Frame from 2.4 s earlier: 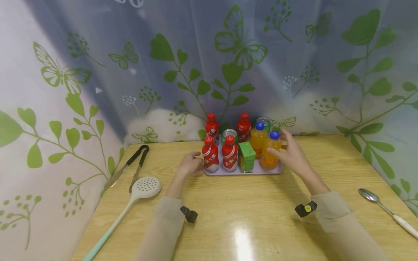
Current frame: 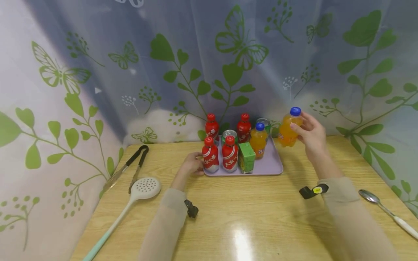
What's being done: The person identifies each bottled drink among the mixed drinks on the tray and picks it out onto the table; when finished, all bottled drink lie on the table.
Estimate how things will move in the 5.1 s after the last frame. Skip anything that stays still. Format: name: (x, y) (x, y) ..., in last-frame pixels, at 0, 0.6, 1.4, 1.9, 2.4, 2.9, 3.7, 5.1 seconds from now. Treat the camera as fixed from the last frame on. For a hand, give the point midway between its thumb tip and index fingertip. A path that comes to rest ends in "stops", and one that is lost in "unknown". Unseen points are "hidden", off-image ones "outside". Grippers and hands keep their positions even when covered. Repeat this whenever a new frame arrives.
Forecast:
right hand: (290, 117) (293, 116) (293, 120) (294, 121) (298, 120) (282, 113) (257, 130) (261, 127)

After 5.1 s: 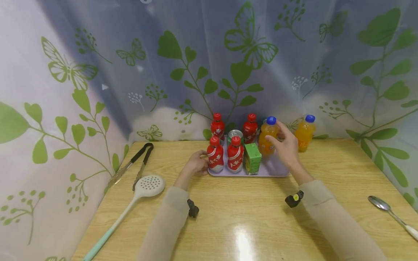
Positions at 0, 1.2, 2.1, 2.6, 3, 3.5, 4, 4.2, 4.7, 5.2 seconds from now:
orange drink bottle with blue cap: (268, 137) (283, 129) (320, 129) (329, 131) (327, 133) stops
right hand: (268, 128) (283, 118) (319, 118) (325, 121) (323, 123) (323, 124) (325, 125) (326, 125) (330, 115) (253, 131)

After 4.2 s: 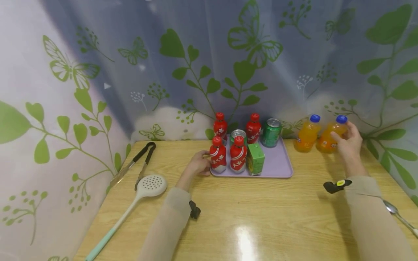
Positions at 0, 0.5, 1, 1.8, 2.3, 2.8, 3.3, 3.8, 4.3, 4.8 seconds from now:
red drink bottle with white lettering: (238, 155) (238, 155) (238, 155) (237, 154) (236, 155) (237, 144) (247, 133) (265, 124) (289, 123) (312, 128)
right hand: (331, 125) (336, 115) (256, 131) (238, 150) (235, 150) (237, 140) (249, 127) (266, 118) (288, 117) (312, 120)

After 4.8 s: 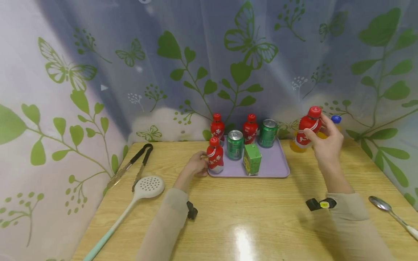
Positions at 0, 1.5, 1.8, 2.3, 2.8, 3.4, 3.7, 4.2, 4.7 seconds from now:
red drink bottle with white lettering: (308, 128) (342, 146) (343, 148) stops
right hand: (307, 120) (338, 137) (340, 138) (344, 140) (315, 115) (243, 127) (226, 138) (218, 147) (215, 150)

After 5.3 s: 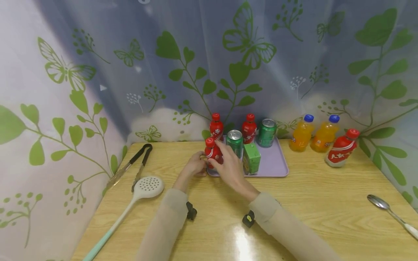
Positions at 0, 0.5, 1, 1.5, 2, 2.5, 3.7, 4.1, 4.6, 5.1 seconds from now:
red drink bottle with white lettering: (213, 153) (216, 142) (225, 129) (250, 121) (280, 118) (305, 126) (312, 145) (310, 146) stops
right hand: (213, 148) (215, 138) (226, 125) (250, 115) (279, 111) (303, 118) (310, 136) (310, 138) (310, 138) (301, 117)

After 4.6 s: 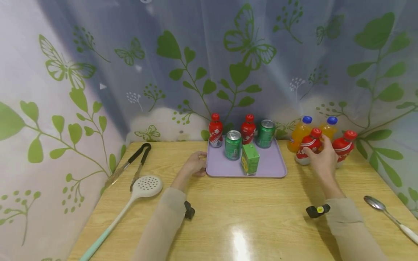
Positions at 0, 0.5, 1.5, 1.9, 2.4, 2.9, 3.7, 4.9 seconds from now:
red drink bottle with white lettering: (248, 130) (248, 130) (248, 130) (248, 129) (247, 129) (248, 119) (256, 113) (304, 137)
right hand: (309, 139) (300, 118) (251, 125) (248, 128) (248, 129) (248, 119) (258, 108) (305, 129)

